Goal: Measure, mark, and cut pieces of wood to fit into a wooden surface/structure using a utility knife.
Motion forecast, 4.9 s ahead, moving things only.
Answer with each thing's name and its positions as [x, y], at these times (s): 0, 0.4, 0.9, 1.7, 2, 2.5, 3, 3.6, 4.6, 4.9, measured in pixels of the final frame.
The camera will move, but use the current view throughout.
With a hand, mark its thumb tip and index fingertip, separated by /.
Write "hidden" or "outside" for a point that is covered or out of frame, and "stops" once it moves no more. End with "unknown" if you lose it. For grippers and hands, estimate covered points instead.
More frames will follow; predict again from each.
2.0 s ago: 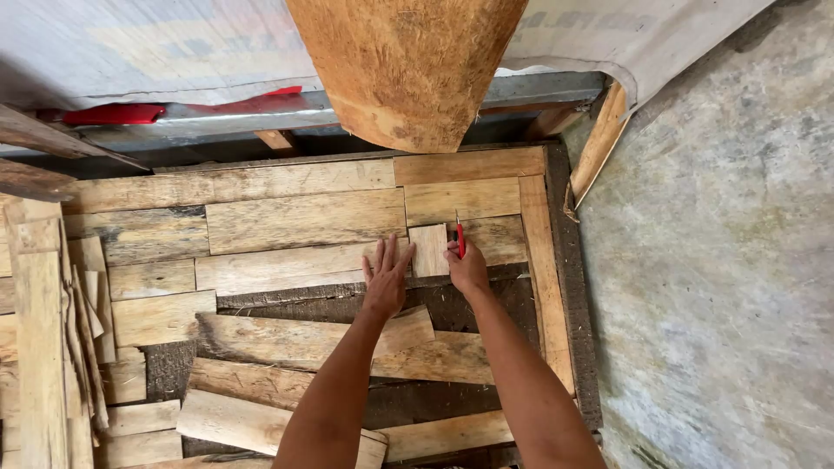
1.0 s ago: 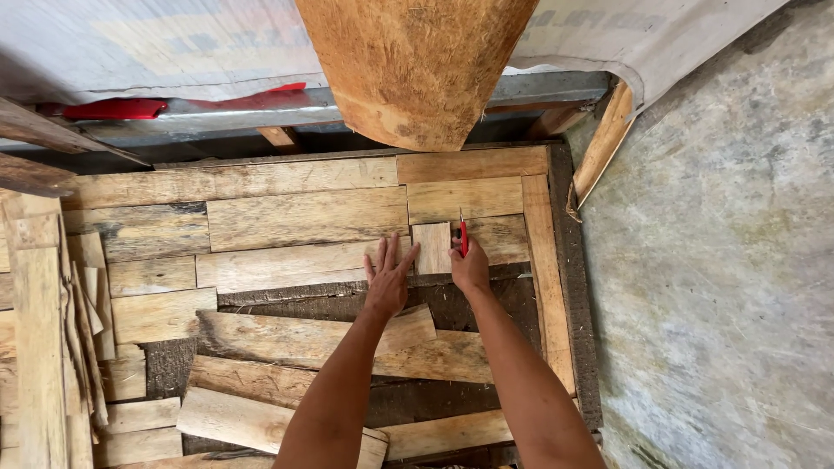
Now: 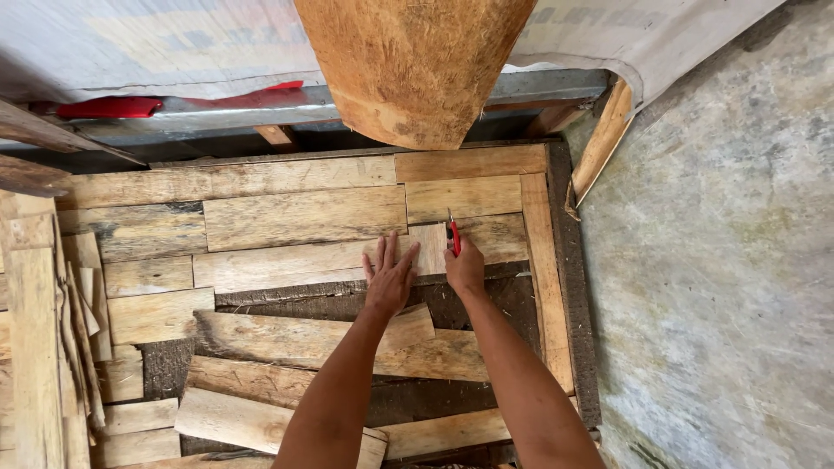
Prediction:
red utility knife: [455, 238] [454, 238] [448, 246] [445, 246] [444, 246] [441, 244] [441, 250] [443, 263] [450, 306] [472, 290]
right hand: [444, 250]/[450, 242] [444, 250]/[451, 242] [444, 260]/[455, 232] [443, 259]/[455, 233] [442, 258]/[454, 232] [439, 264]/[454, 232] [439, 269]/[454, 238] [441, 284]/[455, 250] [446, 322]/[460, 290] [465, 298]/[472, 290]

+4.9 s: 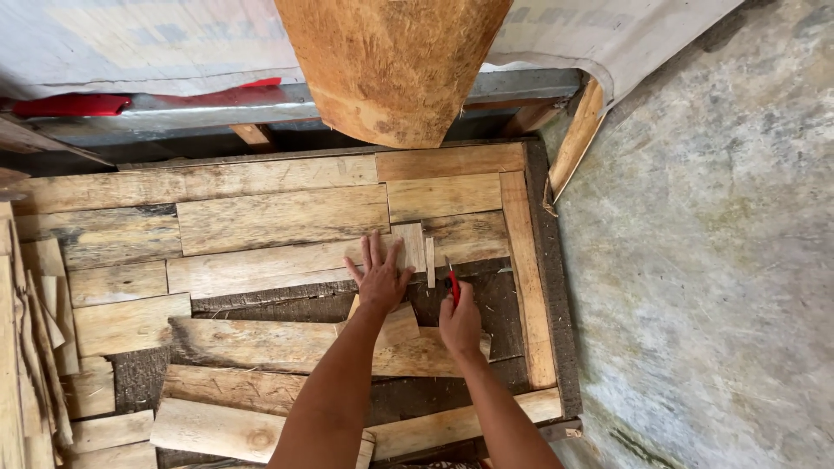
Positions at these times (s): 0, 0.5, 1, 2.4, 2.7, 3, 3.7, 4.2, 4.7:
red utility knife: [455, 287] [455, 269] [451, 275] [459, 279] [456, 279] [456, 278] [457, 277] [462, 277] [425, 296]
thin wood sliver: [430, 262] [441, 262] [452, 284] hidden hidden hidden hidden hidden hidden
left hand: [413, 266]/[399, 240] [413, 267]/[399, 240] [413, 266]/[400, 241] [415, 272]/[398, 236] [413, 270]/[399, 236] [414, 275]/[398, 234] [408, 270]/[388, 233] [374, 289]/[364, 261] [337, 340]/[323, 313]
right hand: [448, 294]/[455, 286] [442, 275]/[448, 276] [443, 282]/[445, 279] [443, 282]/[451, 280] [439, 282]/[450, 278] [440, 281]/[450, 282] [444, 278]/[449, 280] [452, 278]/[452, 280] [420, 301]/[426, 296]

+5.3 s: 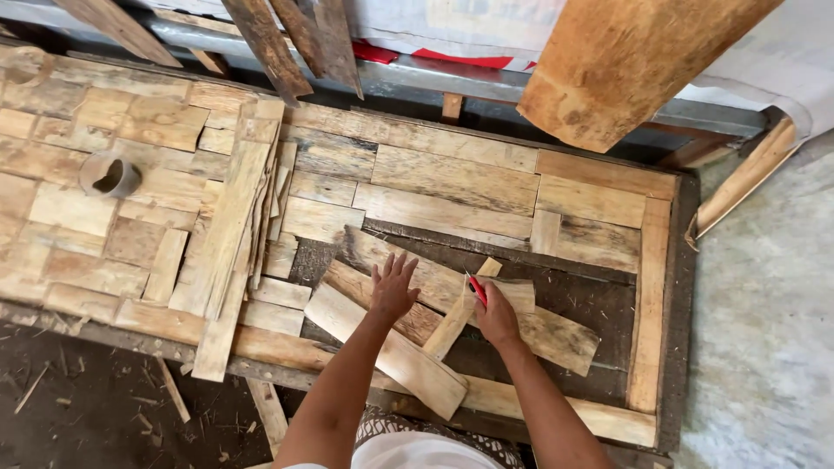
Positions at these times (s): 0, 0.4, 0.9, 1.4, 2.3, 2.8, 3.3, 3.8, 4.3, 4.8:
red utility knife: [478, 290] [466, 292] [462, 304] [512, 311] [545, 295] [557, 297] [497, 365] [528, 325] [494, 300] [502, 295]
short wood veneer piece: [506, 294] [506, 294] [506, 294] [502, 299] [502, 300] [511, 323] [504, 423] hidden hidden hidden
narrow wood strip: [456, 317] [456, 317] [456, 317] [467, 311] [462, 312] [452, 305] [457, 319] [457, 350] [451, 345] [434, 350]
left hand: [417, 291]/[414, 258] [404, 292]/[409, 258] [399, 297]/[408, 270] [443, 324]/[437, 305] [452, 326]/[449, 317] [423, 317]/[431, 309] [424, 329]/[429, 328] [422, 342]/[423, 341] [418, 345]/[424, 317] [421, 336]/[429, 304]
right hand: [472, 296]/[478, 287] [461, 299]/[472, 291] [456, 315]/[465, 305] [491, 302]/[506, 319] [519, 296]/[543, 297] [544, 303]/[538, 301] [500, 388]/[501, 392] [521, 328]/[522, 321] [488, 316]/[504, 288] [498, 306]/[509, 302]

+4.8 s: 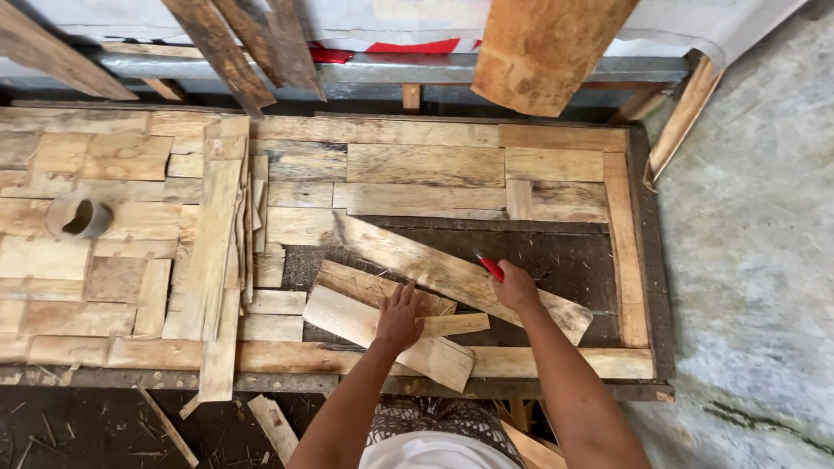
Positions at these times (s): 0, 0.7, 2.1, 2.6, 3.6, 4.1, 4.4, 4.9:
red utility knife: [491, 267] [532, 231] [473, 253] [484, 282] [483, 288] [482, 290] [495, 269] [504, 257]
long dark-stained wood plank: [456, 276] [501, 178] [509, 284] [519, 318] [510, 321] [520, 326] stops
pale wood plank with knot: [388, 337] [388, 337] [388, 337] [396, 344] [388, 344] [367, 339] [385, 300] [403, 257]
left hand: [422, 321]/[424, 290] [442, 300]/[432, 287] [384, 252]/[386, 238] [379, 333]/[380, 310] [389, 348]/[370, 306] [363, 306]/[345, 323] [382, 276]/[365, 287] [387, 245]/[377, 232]
right hand: [490, 278]/[498, 272] [516, 235]/[516, 240] [464, 262]/[479, 264] [479, 288]/[492, 289] [474, 291]/[491, 297] [472, 291]/[492, 301] [479, 267]/[486, 288] [485, 259]/[487, 264]

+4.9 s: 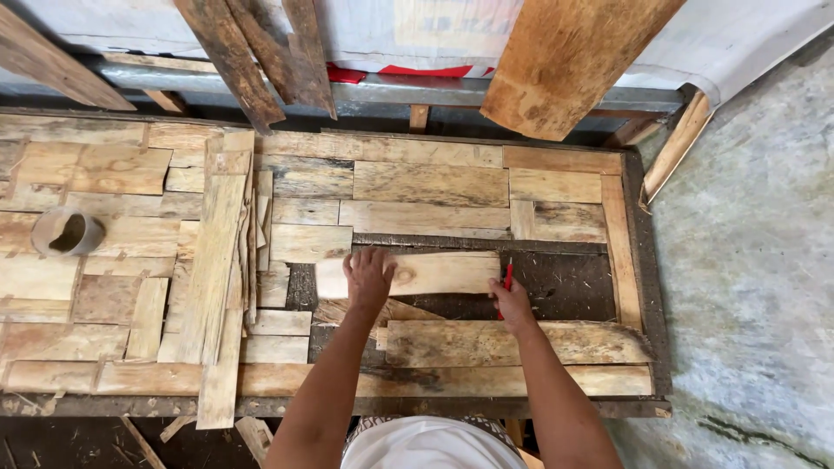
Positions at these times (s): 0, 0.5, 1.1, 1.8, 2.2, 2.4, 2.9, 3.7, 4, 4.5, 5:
red utility knife: [508, 276] [521, 266] [520, 260] [522, 263] [534, 260] [536, 251] [537, 248] [508, 262] [527, 258] stops
pale wood plank with knot: [409, 275] [430, 250] [430, 247] [433, 249] [441, 268] [441, 265] [442, 275] [414, 245] [436, 253] stops
left hand: [394, 263]/[383, 250] [410, 290]/[406, 258] [410, 288]/[403, 256] [413, 286]/[402, 254] [427, 276]/[411, 248] [444, 291]/[436, 247] [437, 277]/[430, 269] [421, 263]/[421, 273] [415, 275]/[403, 263] [406, 284]/[394, 251] [408, 278]/[395, 248]
right hand: [490, 278]/[491, 282] [504, 269]/[506, 274] [504, 262]/[506, 267] [505, 264]/[507, 266] [518, 258]/[518, 258] [518, 249]/[520, 242] [520, 243]/[518, 240] [491, 268]/[492, 271] [511, 263]/[514, 264] stops

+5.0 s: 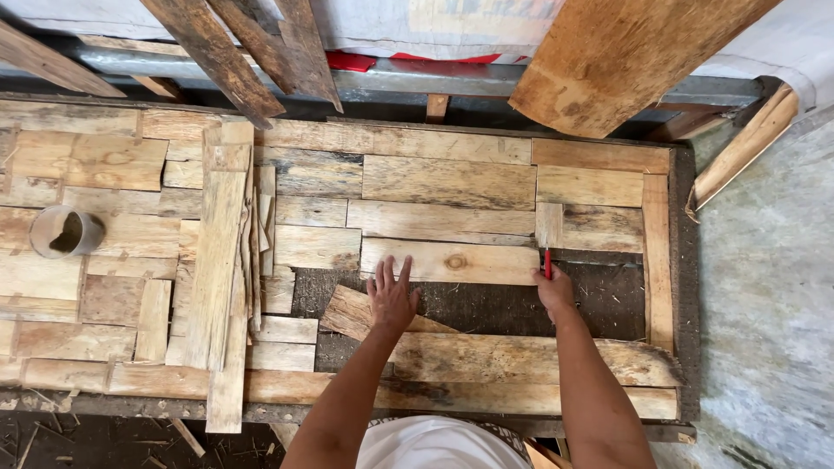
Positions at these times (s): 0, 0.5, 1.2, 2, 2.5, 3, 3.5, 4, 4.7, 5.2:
red utility knife: [547, 264] [551, 266] [550, 268] [562, 240] [547, 272] [562, 272] [549, 263] [547, 259] [553, 257] [555, 257]
pale wood plank with knot: [451, 262] [451, 262] [451, 262] [474, 324] [438, 252] [462, 264] [453, 266] stops
left hand: [419, 289]/[406, 256] [419, 286]/[408, 254] [419, 288]/[410, 253] [487, 284]/[486, 283] [407, 255]/[406, 258] [427, 284]/[415, 270] [418, 289]/[404, 257] stops
right hand: [532, 269]/[537, 267] [531, 270]/[538, 269] [535, 269]/[538, 272] [544, 238]/[540, 234] [530, 268]/[525, 279] [542, 273]/[543, 273] [531, 265]/[533, 267] [529, 262]/[531, 264] [530, 261]/[539, 258] [533, 260]/[541, 257]

